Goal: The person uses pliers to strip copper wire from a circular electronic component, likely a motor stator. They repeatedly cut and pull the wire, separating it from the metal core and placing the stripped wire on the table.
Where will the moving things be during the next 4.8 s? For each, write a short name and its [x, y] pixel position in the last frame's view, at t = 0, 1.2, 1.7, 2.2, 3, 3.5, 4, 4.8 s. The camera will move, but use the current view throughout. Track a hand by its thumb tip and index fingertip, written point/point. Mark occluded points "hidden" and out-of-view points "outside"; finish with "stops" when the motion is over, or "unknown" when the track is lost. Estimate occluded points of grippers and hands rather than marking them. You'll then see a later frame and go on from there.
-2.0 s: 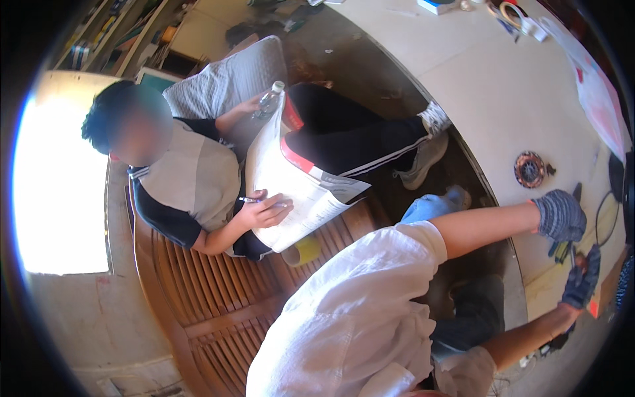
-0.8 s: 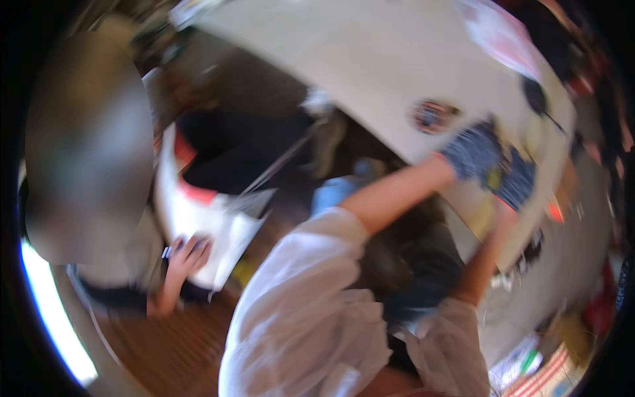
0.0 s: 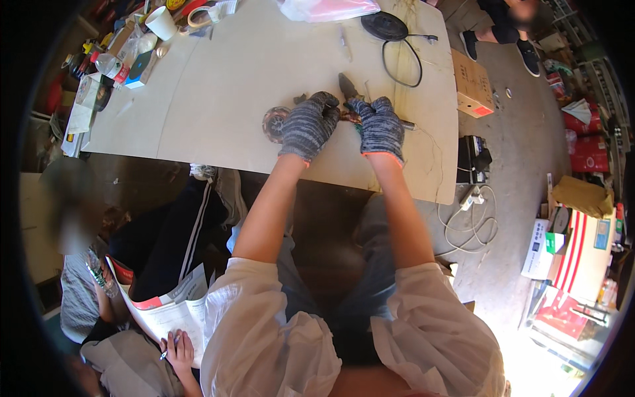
round motor stator with copper windings: [278, 124] hidden [325, 124] [344, 129] [276, 141] [337, 137] [355, 123] [345, 115]
bundle of copper wire: [348, 116] [340, 107] [346, 103] [381, 117] [365, 189] [379, 104] [373, 100] [379, 108]
left hand: [333, 114]/[333, 105] [340, 129]/[343, 117] [338, 146]/[328, 102] [345, 138]/[350, 102] [254, 125]/[281, 113] [317, 119]/[344, 105] [340, 97]/[362, 104] [326, 94]/[345, 98]
right hand: [353, 105]/[367, 114] [349, 105]/[358, 95] [348, 113]/[349, 87] [376, 102]/[365, 99] [372, 166]/[364, 153] [387, 83]/[378, 84] [393, 85]/[381, 76] [376, 107]/[375, 87]

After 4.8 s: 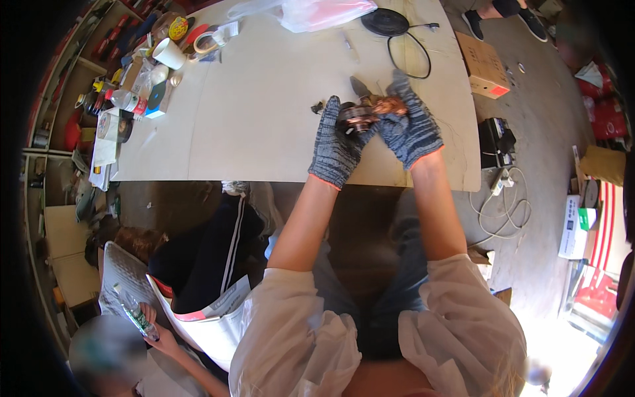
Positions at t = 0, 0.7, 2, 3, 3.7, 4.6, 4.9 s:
round motor stator with copper windings: [356, 117] [371, 113] [347, 122] [364, 125] [347, 111] [348, 114] [346, 119]
bundle of copper wire: [388, 105] [435, 78] [397, 169] [434, 58] [396, 104] [375, 190] [401, 159]
left hand: [334, 100]/[354, 101] [374, 123]/[355, 102] [358, 140]/[350, 105] [364, 136]/[357, 108] [357, 127]/[347, 99] [360, 125]/[346, 104] [362, 124]/[350, 109]
right hand: [385, 105]/[380, 85] [432, 91]/[431, 67] [399, 133]/[397, 132] [425, 77]/[425, 64] [400, 94]/[404, 99] [382, 171]/[380, 166] [392, 145]/[399, 147]

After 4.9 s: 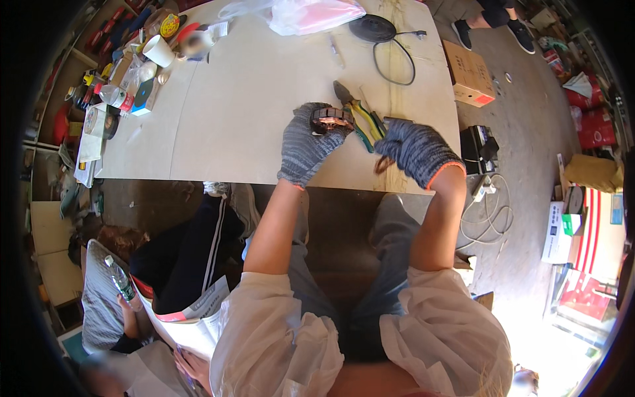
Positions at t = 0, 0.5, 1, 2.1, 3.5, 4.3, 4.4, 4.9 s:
round motor stator with copper windings: [331, 121] [348, 133] [327, 120] [329, 123] [320, 126] [347, 116] stops
bundle of copper wire: [384, 163] [381, 90] [363, 197] [373, 87] [381, 134] [385, 167] [388, 164] [396, 108]
left hand: [347, 127]/[336, 112] [358, 146]/[341, 123] [325, 113]/[323, 106] [336, 123]/[326, 107] [313, 113]/[327, 117] [355, 120]/[346, 111] [357, 128]/[340, 109] [361, 131]/[347, 114]
right hand: [376, 148]/[383, 150] [392, 93]/[391, 86] [366, 164]/[367, 155] [391, 82]/[390, 74] [371, 117]/[369, 119] [387, 151]/[383, 142] [388, 147]/[386, 142] [393, 103]/[392, 101]

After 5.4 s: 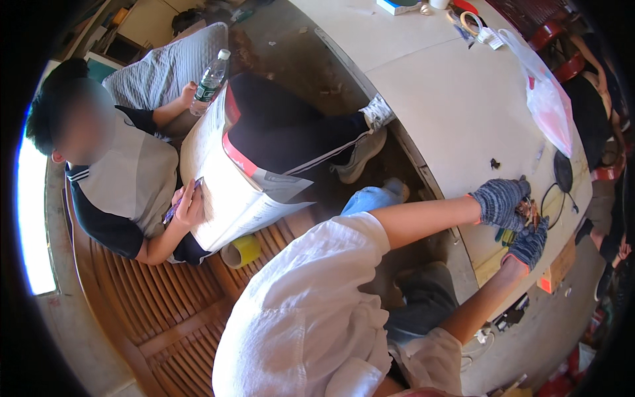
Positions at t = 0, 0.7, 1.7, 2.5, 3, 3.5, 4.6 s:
round motor stator with copper windings: [525, 209] [515, 203] [518, 201] [511, 216] [522, 227] [537, 234] [530, 218]
bundle of copper wire: [535, 215] [532, 214] [555, 215] [587, 284] hidden hidden hidden
left hand: [519, 226]/[519, 197] [521, 210]/[525, 191] [521, 210]/[525, 196] [501, 216]/[518, 202] [512, 228]/[527, 217] [527, 244]/[538, 225] [527, 229]/[531, 218]
right hand: [534, 217]/[534, 212] [532, 223]/[538, 214] [549, 228]/[549, 221] [578, 287]/[570, 294] [586, 339]/[574, 347] unknown

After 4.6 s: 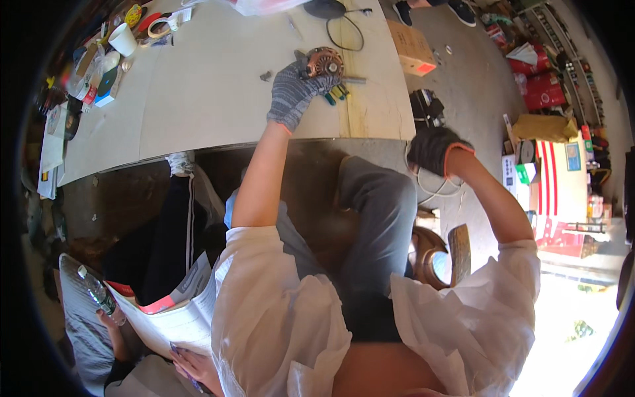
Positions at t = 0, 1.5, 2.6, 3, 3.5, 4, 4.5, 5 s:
round motor stator with copper windings: [323, 65] [373, 149] [349, 149] [340, 145] [374, 134] [387, 132] [386, 142] [392, 143]
bundle of copper wire: hidden [414, 132] hidden hidden hidden [413, 117] [421, 104] [439, 89]
left hand: [330, 73]/[326, 64] [366, 166]/[364, 144] [354, 169]/[352, 153] [358, 171]/[358, 155] [369, 144]/[370, 127] [388, 150]/[388, 126] [383, 160]/[386, 130] [387, 157]/[389, 131]
right hand: [415, 159]/[420, 157] [414, 138]/[411, 135] [366, 206]/[353, 201] [370, 207]/[357, 200] [412, 160]/[413, 159] [426, 125]/[420, 131] [435, 117]/[430, 123] [447, 98]/[443, 105]

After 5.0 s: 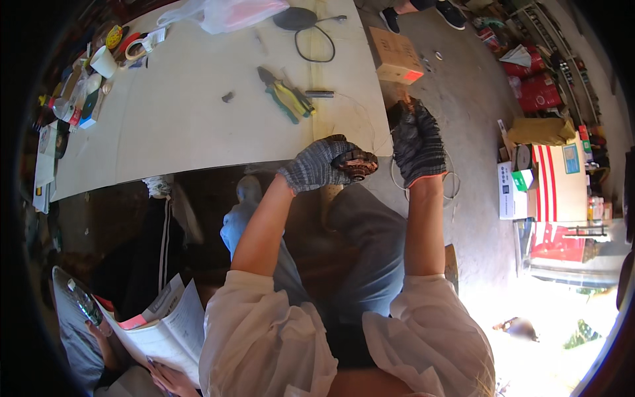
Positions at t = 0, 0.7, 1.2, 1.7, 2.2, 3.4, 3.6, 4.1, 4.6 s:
round motor stator with copper windings: [356, 164] [352, 150] [353, 142] [358, 158] [344, 134] [322, 146] [315, 143] [278, 116] [293, 127]
bundle of copper wire: [405, 98] [445, 106] [420, 190] [501, 142] [448, 169] [499, 113] [486, 101] [349, 262] [416, 73]
left hand: [351, 180]/[353, 150] [353, 167]/[359, 148] [350, 157]/[361, 135] [354, 173]/[365, 141] [340, 125]/[349, 120] [323, 154]/[318, 131] [326, 156]/[323, 132] [282, 113]/[271, 97] [289, 130]/[293, 108]
right hand: [415, 109]/[410, 117] [453, 122]/[446, 123] [439, 182]/[432, 174] [494, 149]/[483, 157] [447, 162]/[436, 163] [500, 139]/[492, 143] [491, 123]/[485, 135] [367, 237]/[359, 226] [423, 83]/[420, 86]

